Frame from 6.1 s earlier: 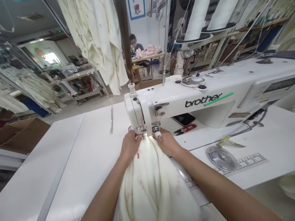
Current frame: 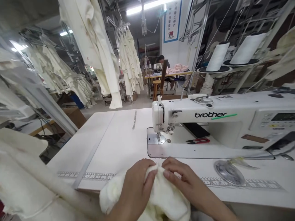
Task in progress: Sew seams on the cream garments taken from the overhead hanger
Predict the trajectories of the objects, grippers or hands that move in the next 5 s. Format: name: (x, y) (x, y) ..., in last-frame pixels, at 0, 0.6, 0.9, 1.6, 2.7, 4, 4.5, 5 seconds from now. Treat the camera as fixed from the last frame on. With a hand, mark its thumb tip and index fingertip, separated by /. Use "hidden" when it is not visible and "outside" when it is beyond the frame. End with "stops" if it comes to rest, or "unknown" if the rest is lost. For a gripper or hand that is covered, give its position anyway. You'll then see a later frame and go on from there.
cream garment with pink print: (154, 196) (155, 201) (151, 197) (152, 183) (160, 173) (160, 173) (160, 170) (159, 157)
left hand: (154, 169)/(157, 168) (154, 173)/(160, 176) (146, 170)/(151, 170) (154, 151)/(152, 152) (157, 137)/(157, 139) (156, 135)/(155, 134) stops
right hand: (163, 168)/(163, 176) (158, 173)/(160, 176) (155, 166)/(157, 175) (159, 151)/(159, 154) (166, 138)/(166, 141) (166, 138)/(166, 141) (167, 137)/(167, 140) (167, 134)/(166, 140)

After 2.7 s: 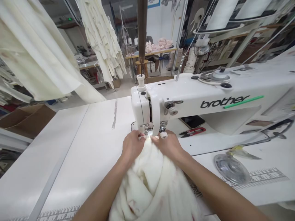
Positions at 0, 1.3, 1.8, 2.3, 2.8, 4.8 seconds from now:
cream garment with pink print: (152, 184) (152, 183) (152, 179) (149, 162) (148, 154) hidden
left hand: (144, 136)/(144, 138) (142, 133)/(142, 131) (142, 133)/(143, 133) stops

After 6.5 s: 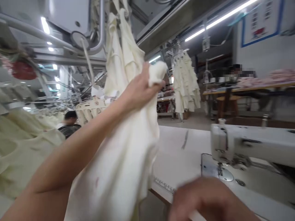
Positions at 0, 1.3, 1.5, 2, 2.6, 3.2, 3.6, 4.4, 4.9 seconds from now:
cream garment with pink print: (122, 160) outside outside outside (217, 212) (222, 220) stops
left hand: (161, 78)/(154, 79) (220, 195)/(232, 203) (221, 203)/(229, 210) (209, 194)/(215, 199) (215, 181)/(217, 184) (218, 171)/(218, 174) (216, 170)/(218, 173) (215, 168)/(215, 171) (214, 166)/(214, 167)

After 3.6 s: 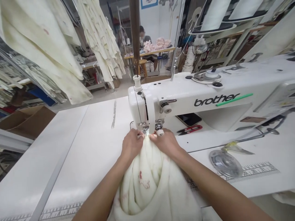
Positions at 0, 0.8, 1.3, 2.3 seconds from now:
cream garment with pink print: (152, 183) (152, 180) (152, 179) (150, 162)
left hand: (141, 136)/(143, 137) (141, 133)/(141, 135) (140, 132)/(140, 131) (140, 133)/(141, 130)

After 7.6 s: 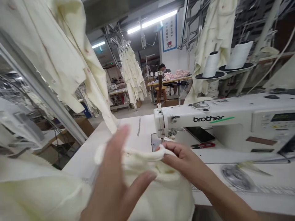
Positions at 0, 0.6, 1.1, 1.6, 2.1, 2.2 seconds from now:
cream garment with pink print: (154, 187) (158, 191) (161, 199) (162, 197) (161, 188) (161, 186)
left hand: (148, 164)/(142, 143) (149, 160)/(154, 164) (162, 169)/(166, 170) (159, 171)/(164, 173) (162, 160)/(161, 152) (163, 157)/(164, 153)
right hand: (161, 152)/(158, 152) (173, 170)/(170, 168) (167, 169)/(164, 168) (162, 170)/(164, 173) (167, 161)/(164, 166) (168, 159)/(164, 162)

